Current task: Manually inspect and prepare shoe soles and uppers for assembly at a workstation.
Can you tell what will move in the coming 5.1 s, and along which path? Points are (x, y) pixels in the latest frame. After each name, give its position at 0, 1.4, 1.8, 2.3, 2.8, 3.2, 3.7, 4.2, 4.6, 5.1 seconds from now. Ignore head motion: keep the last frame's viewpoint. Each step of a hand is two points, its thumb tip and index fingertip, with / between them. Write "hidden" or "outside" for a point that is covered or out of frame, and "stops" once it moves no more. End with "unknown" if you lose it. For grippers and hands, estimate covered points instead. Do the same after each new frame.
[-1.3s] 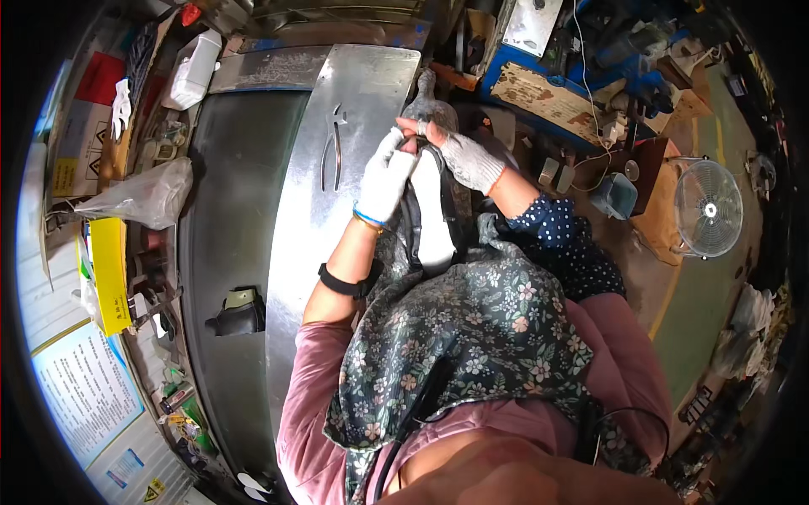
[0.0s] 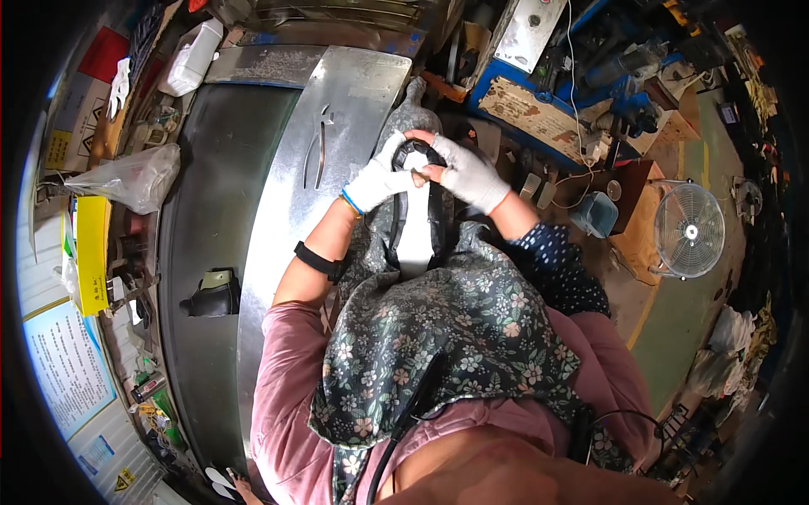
black shoe on a green last with white insole: (416, 212) (378, 10) stops
black shoe on a green last with white insole: (212, 297) (212, 297) (207, 253) (212, 225) (441, 234) (435, 224) (432, 198) (430, 209) (439, 210) (396, 193)
left hand: (420, 179)/(414, 136) (275, 267)/(264, 261) (244, 233)/(222, 226) (226, 235)/(226, 223) (382, 175)/(379, 148) (378, 134)/(391, 131) (389, 149)/(386, 126) (394, 163)/(391, 140) (400, 161)/(395, 136) (368, 163)/(349, 161)
right hand: (417, 166)/(401, 137) (348, 110)/(346, 88) (382, 203)/(377, 199) (383, 201)/(374, 190) (402, 176)/(401, 161) (405, 174)/(395, 156) (436, 167)/(438, 167) (418, 173)/(424, 173) (431, 195)/(430, 171) (393, 198)/(414, 153)

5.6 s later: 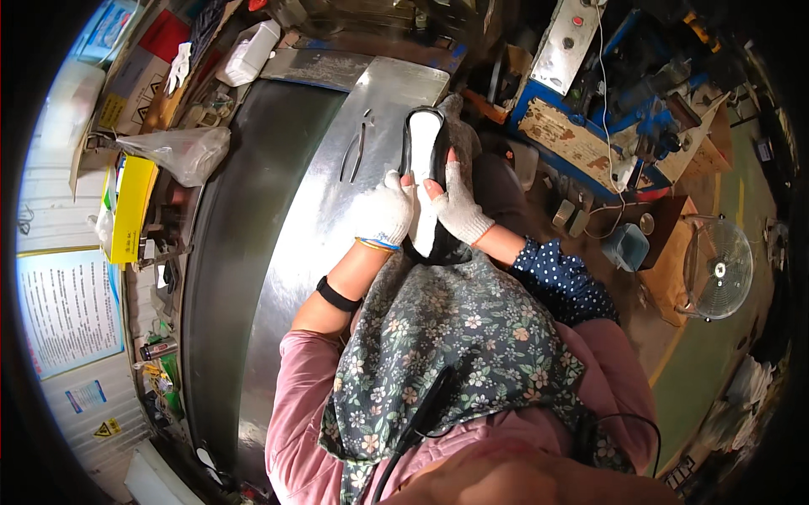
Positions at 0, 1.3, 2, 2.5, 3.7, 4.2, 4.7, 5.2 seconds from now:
black shoe on a green last with white insole: (425, 181) (438, 203) (424, 201) (427, 205) (408, 48) (394, 34) stops
left hand: (403, 183)/(391, 176) (419, 158)/(424, 139) (409, 156)/(404, 139) (432, 178)/(417, 134) (395, 156)/(389, 140) (395, 156)/(388, 141) (392, 155)/(384, 143) (389, 153)/(382, 141)
right hand: (424, 185)/(451, 149) (433, 149)/(417, 140) (418, 134)/(403, 134) (424, 156)/(413, 136) (411, 46)/(425, 25) (398, 107)/(395, 100) (629, 153)/(645, 138) (631, 159)/(647, 162)

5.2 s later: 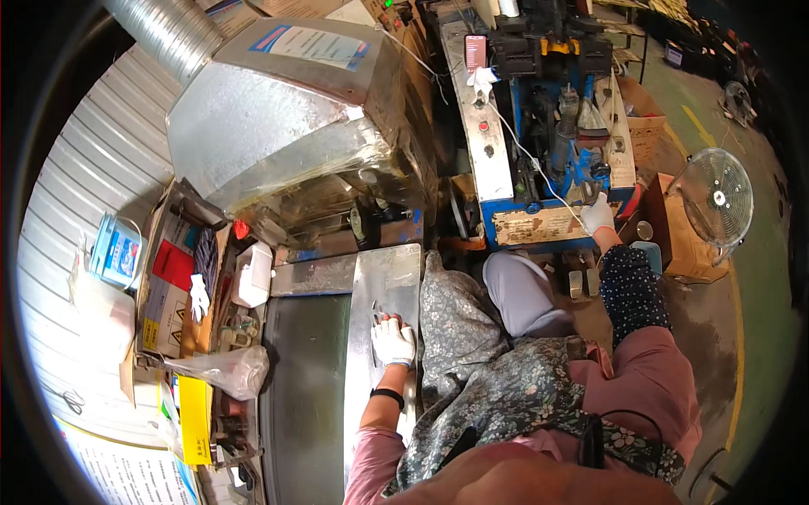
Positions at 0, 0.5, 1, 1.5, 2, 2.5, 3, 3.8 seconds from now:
black shoe on a green last with white insole: hidden hidden hidden hidden hidden outside outside (290, 484)
left hand: (406, 327)/(396, 320) (404, 333)/(397, 325) (403, 337)/(394, 328) (400, 328)/(394, 321) (398, 326)/(393, 323) (401, 329)/(395, 323) (351, 455)/(334, 456) (320, 489)/(318, 497)
right hand: (587, 206)/(600, 195) (588, 212)/(598, 203) (589, 216)/(601, 207) (579, 212)/(590, 201) (578, 210)/(593, 196) (584, 207)/(596, 193) (605, 208)/(599, 194) (604, 201)/(600, 188)

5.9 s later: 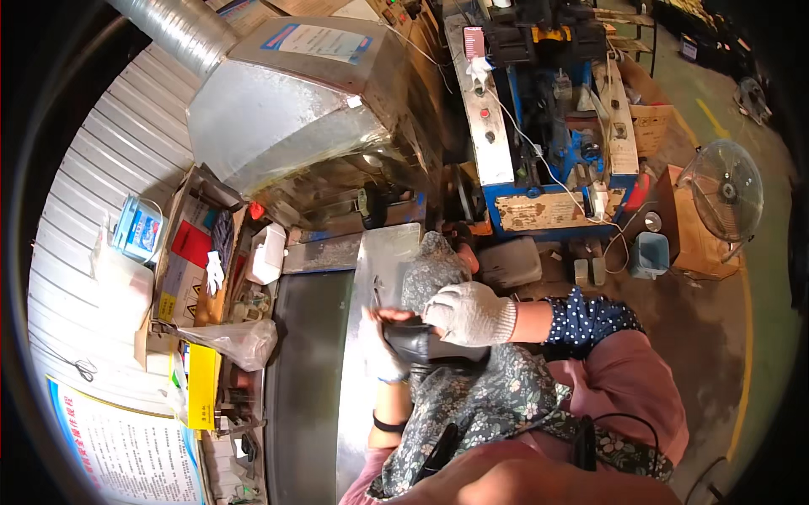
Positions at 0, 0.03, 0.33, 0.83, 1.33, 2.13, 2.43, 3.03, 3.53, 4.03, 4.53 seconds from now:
black shoe on a green last with white insole: (432, 346) (429, 346) (451, 340) (450, 336) (437, 325) (434, 324) (438, 324) (438, 325) (425, 330) (433, 332) (433, 336)
left hand: (365, 310)/(388, 310) (368, 301)/(390, 307) (390, 293)/(412, 288) (436, 320)/(407, 284) (417, 306)/(398, 279) (425, 301)/(409, 287) (424, 302)/(408, 284) (418, 299)/(407, 280) (411, 317)/(396, 314) (401, 314)/(408, 300) (392, 287)/(402, 285)
right hand: (435, 331)/(425, 318) (433, 335)/(423, 321) (428, 329)/(415, 303) (427, 314)/(416, 300) (456, 308)/(461, 308) (444, 310)/(452, 296) (461, 284)/(468, 302) (452, 320)/(455, 306) (430, 327)/(439, 293) (437, 330)/(440, 293) (412, 275)/(413, 278)

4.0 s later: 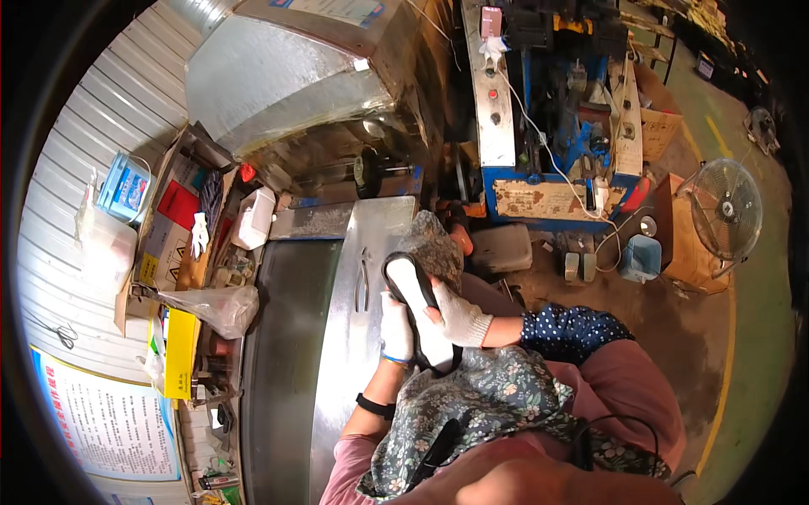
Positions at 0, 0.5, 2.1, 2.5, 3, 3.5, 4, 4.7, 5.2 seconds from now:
black shoe on a green last with white insole: (421, 312) (421, 317) (478, 278) (485, 302) (377, 177) stops
left hand: (389, 291)/(397, 276) (381, 262)/(392, 260) (487, 326)/(468, 268) (391, 280)/(376, 273) (394, 286)/(380, 276) (392, 285)/(378, 278) stops
right hand: (424, 311)/(431, 271) (404, 250)/(403, 254) (483, 240)/(447, 250) (537, 271)/(519, 278) (377, 195)/(383, 175) (490, 202)/(490, 194) (583, 198)/(604, 182) (592, 187)/(585, 187) (587, 193)/(584, 203)

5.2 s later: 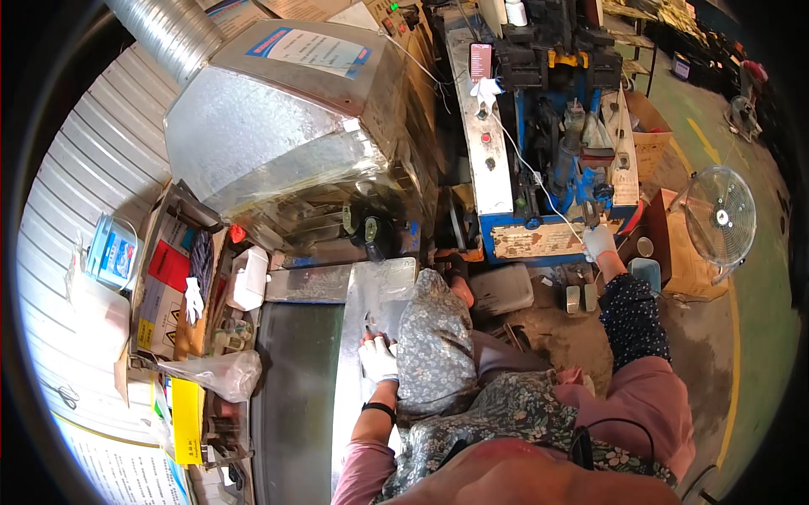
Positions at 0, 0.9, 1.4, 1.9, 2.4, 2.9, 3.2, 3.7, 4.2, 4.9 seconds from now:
left hand: (392, 342)/(381, 340) (395, 342)/(382, 336) (393, 342)/(382, 338) (392, 343)/(381, 339) (372, 338)/(368, 335) (370, 335)/(369, 332) (372, 336)/(371, 334) (372, 337)/(371, 335) (376, 338)/(370, 336) (375, 334)/(366, 331)

